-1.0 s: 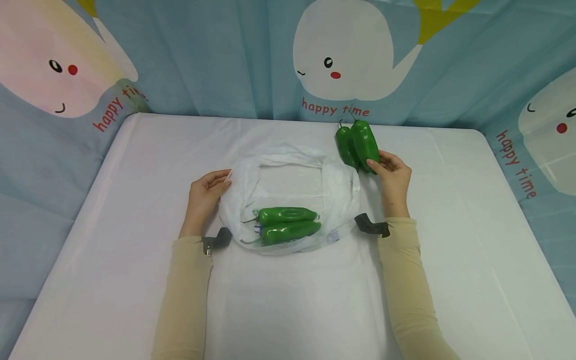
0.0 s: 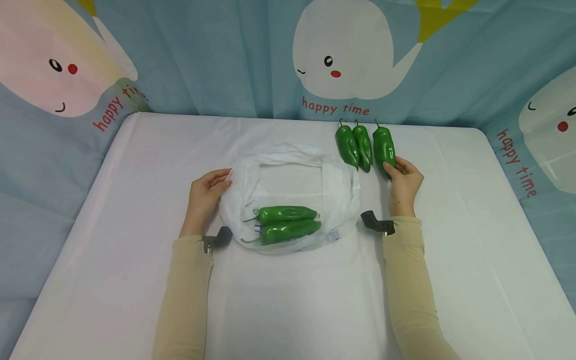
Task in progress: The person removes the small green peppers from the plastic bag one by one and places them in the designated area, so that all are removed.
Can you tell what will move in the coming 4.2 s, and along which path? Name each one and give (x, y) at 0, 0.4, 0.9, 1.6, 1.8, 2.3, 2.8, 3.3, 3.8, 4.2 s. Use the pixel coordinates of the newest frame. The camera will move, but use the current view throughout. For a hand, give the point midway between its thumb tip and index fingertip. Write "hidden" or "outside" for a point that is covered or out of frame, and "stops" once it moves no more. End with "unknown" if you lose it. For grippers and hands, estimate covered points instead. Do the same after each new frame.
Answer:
right hand: (384, 158) (383, 161) (382, 164) (381, 166) (380, 164) (381, 162) (386, 160) (375, 157) (350, 161) (333, 169)

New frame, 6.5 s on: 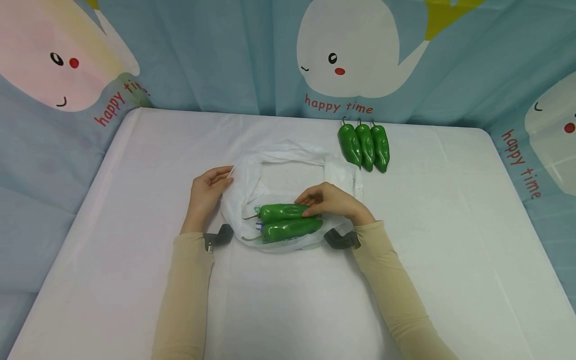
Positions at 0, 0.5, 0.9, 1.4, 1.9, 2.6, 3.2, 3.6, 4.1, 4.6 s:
small green pepper: (288, 212) (292, 208) (295, 204) (296, 205) (297, 205) (304, 197) (309, 187) (314, 180) (319, 172) (326, 166)
right hand: (294, 212) (299, 207) (302, 204) (304, 206) (306, 205) (313, 198) (320, 189) (324, 183) (330, 177) (335, 173)

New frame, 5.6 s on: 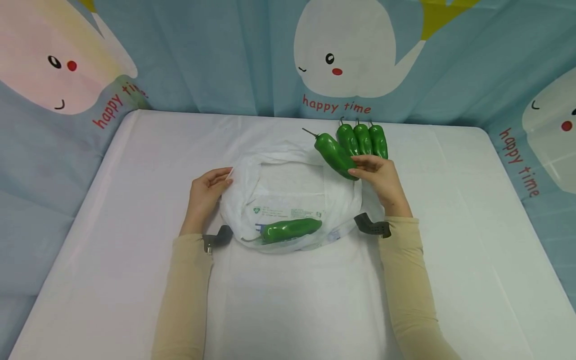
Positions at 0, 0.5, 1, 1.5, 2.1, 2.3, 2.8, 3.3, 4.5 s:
small green pepper: (337, 156) (348, 149) (365, 143) (377, 142) (390, 142) (396, 145) (399, 153) (394, 152) (394, 148)
right hand: (346, 165) (356, 159) (370, 153) (381, 151) (392, 152) (397, 155) (400, 160) stops

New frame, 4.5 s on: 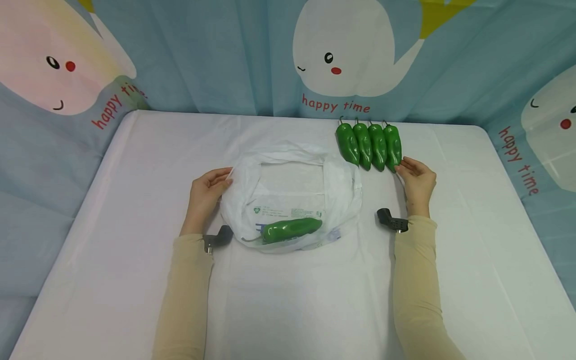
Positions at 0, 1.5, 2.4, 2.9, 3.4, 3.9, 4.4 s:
right hand: (397, 161) (396, 161) (400, 157) (377, 154) (339, 169) (315, 187) (306, 200)

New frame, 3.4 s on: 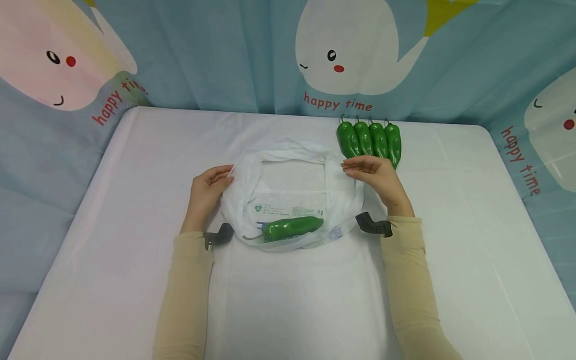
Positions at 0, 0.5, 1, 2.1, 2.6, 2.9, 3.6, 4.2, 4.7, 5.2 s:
small green pepper: (292, 228) (292, 228) (292, 228) (292, 228) (292, 229) (292, 230) (293, 228) (298, 221) (301, 212) (304, 206)
right hand: (341, 168) (317, 186) (307, 199) (297, 222) (296, 226) (297, 227) (300, 225) (304, 219) (308, 212) (311, 207)

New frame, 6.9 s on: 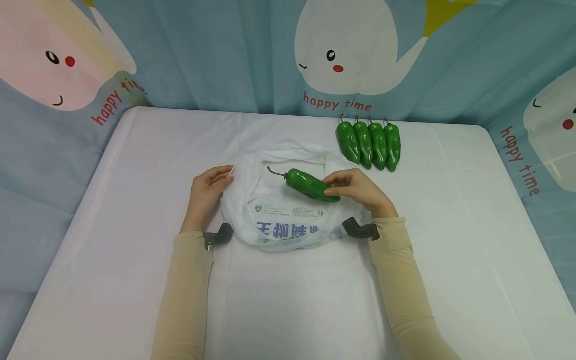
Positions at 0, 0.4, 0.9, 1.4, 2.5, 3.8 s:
small green pepper: (312, 186) (315, 182) (319, 178) (321, 175) (330, 166) (348, 156)
right hand: (319, 189) (322, 186) (325, 182) (328, 180) (335, 172) (356, 163)

